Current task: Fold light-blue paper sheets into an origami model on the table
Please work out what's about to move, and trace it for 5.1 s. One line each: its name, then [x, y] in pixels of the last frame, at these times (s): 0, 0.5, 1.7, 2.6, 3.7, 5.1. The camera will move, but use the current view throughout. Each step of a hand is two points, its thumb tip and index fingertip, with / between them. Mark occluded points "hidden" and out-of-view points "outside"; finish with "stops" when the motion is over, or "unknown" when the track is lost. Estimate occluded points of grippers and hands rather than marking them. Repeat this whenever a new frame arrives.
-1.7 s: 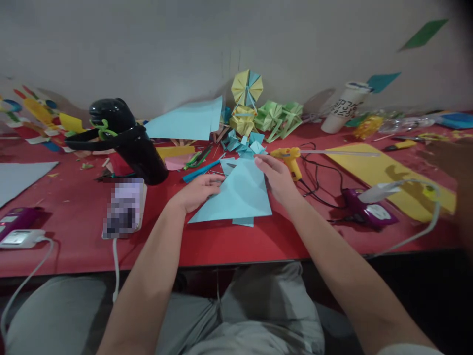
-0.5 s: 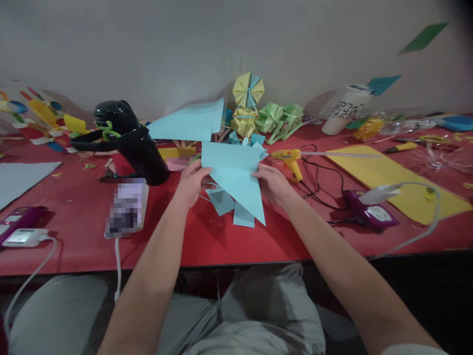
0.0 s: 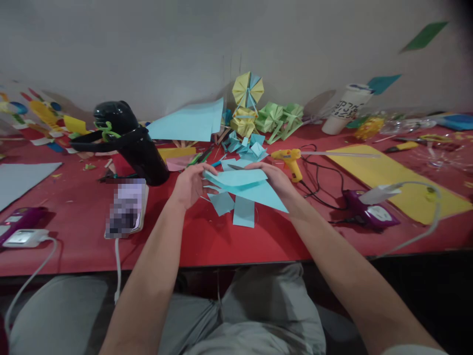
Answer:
light-blue paper sheet: [244, 187] [241, 200] [228, 199] [227, 199] [229, 203] [234, 189]
left hand: [206, 168]/[214, 175] [236, 191]/[235, 189] [233, 187]/[230, 184] [232, 187]/[229, 185] [232, 179]/[226, 186] [229, 176]/[224, 186]
right hand: [255, 170]/[248, 169] [244, 178]/[235, 176] [239, 190]/[238, 193] [238, 191]/[238, 193] [237, 190]/[243, 196] [244, 178]/[245, 183]

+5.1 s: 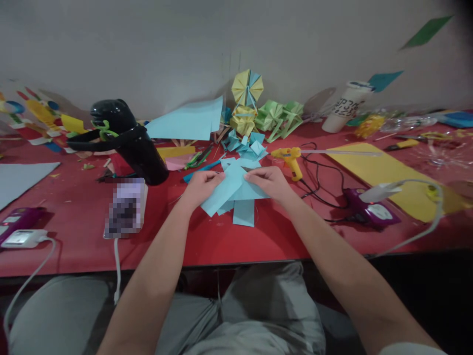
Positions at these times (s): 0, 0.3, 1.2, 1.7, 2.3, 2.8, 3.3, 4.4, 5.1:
light-blue paper sheet: [234, 188] [235, 183] [236, 176] [236, 176] [237, 176] [239, 196] [239, 201] [230, 195] [236, 199]
left hand: [229, 175]/[223, 185] [226, 175]/[217, 187] [215, 178]/[211, 184] [210, 179]/[210, 182] [217, 177]/[215, 182] [223, 186]/[222, 190] [229, 188]/[230, 193] [209, 181]/[211, 184] [227, 182]/[229, 183]
right hand: [244, 177]/[245, 182] [247, 174]/[248, 180] [252, 169]/[252, 175] [254, 168]/[253, 173] [253, 169]/[254, 174] [241, 180]/[243, 180] [239, 186]/[236, 186] [251, 179]/[250, 182] [237, 181]/[233, 184]

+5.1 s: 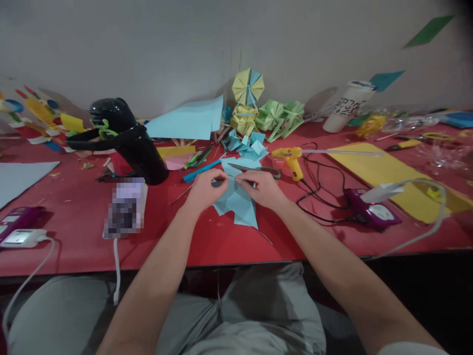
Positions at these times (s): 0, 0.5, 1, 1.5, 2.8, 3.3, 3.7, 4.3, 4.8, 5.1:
light-blue paper sheet: [236, 199] [240, 191] [241, 188] [238, 190] [233, 190] [227, 166] [232, 182] [229, 182] [232, 204] [232, 207]
left hand: [227, 182]/[229, 183] [212, 180]/[213, 181] [208, 180]/[209, 181] [216, 171]/[212, 170] [212, 173]/[215, 174] [204, 163]/[204, 164] [217, 171]/[215, 171] [224, 182]/[221, 168] [225, 191]/[231, 178] [228, 190]/[234, 182]
right hand: [238, 181]/[233, 184] [248, 173]/[243, 177] [251, 171]/[246, 174] [249, 174]/[247, 177] [250, 177]/[246, 180] [244, 176]/[246, 172] [242, 184]/[242, 158] [245, 175]/[248, 176] [243, 179]/[240, 170] [242, 179]/[239, 171]

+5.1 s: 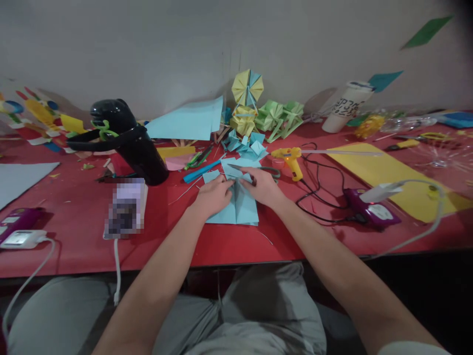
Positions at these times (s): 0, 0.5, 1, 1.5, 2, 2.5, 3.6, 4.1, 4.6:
left hand: [228, 191]/[234, 182] [229, 190]/[234, 182] [229, 191]/[234, 181] [231, 191]/[234, 181] [228, 187]/[231, 182] [229, 188]/[232, 184] [226, 186]/[227, 185] stops
right hand: [242, 180]/[239, 171] [246, 184]/[242, 179] [244, 181]/[246, 179] [249, 188]/[247, 184] [242, 181]/[245, 181] [245, 185]/[242, 183] [243, 186]/[243, 183] [241, 192]/[247, 188] [241, 198]/[249, 192]

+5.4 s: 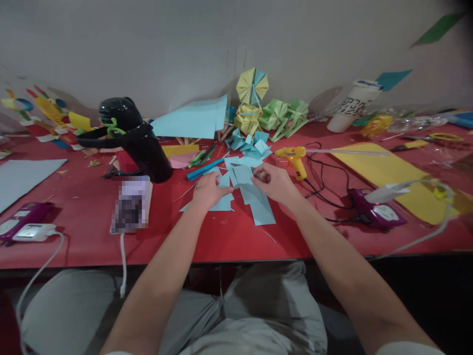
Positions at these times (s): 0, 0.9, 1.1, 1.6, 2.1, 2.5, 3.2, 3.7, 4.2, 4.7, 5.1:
light-blue paper sheet: [221, 202] [224, 199] [226, 197] [238, 179] [242, 181] [243, 182] [243, 182] [234, 170] [240, 178] [246, 180] [236, 171]
small light-blue paper offcut: [249, 188] [254, 199] stops
left hand: [231, 188]/[221, 177] [230, 175]/[227, 172] [230, 172]/[228, 170] [239, 184]/[233, 166] [245, 177]/[243, 198] [247, 182]/[243, 198] [250, 184]/[243, 195] [227, 169]/[226, 169] [231, 178]/[231, 172] [236, 181]/[230, 187] [232, 176]/[223, 159]
right hand: [253, 180]/[255, 177] [237, 184]/[240, 188] [233, 190]/[242, 196] [245, 171]/[255, 181] [253, 164]/[257, 180] [252, 165]/[254, 179] [250, 167]/[256, 178] [252, 167]/[262, 177] [253, 169]/[257, 172] [255, 164]/[256, 162] [260, 156]/[254, 164]

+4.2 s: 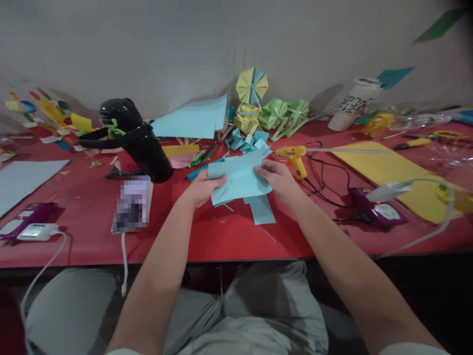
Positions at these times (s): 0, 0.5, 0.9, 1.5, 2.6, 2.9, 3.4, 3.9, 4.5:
light-blue paper sheet: [239, 177] [245, 180] [235, 171] [245, 182] [244, 201] [245, 202] [246, 205] [241, 208] [239, 210]
left hand: [231, 178]/[230, 172] [235, 180]/[229, 186] [231, 176]/[223, 159] [247, 188]/[241, 171] [240, 179]/[237, 174] stops
right hand: [252, 168]/[256, 172] [255, 164]/[256, 162] [259, 155]/[254, 163] [249, 171]/[253, 164] [242, 178]/[245, 182] [243, 175]/[241, 172] [244, 174]/[243, 172] [243, 175]/[244, 177] [243, 175]/[243, 178]

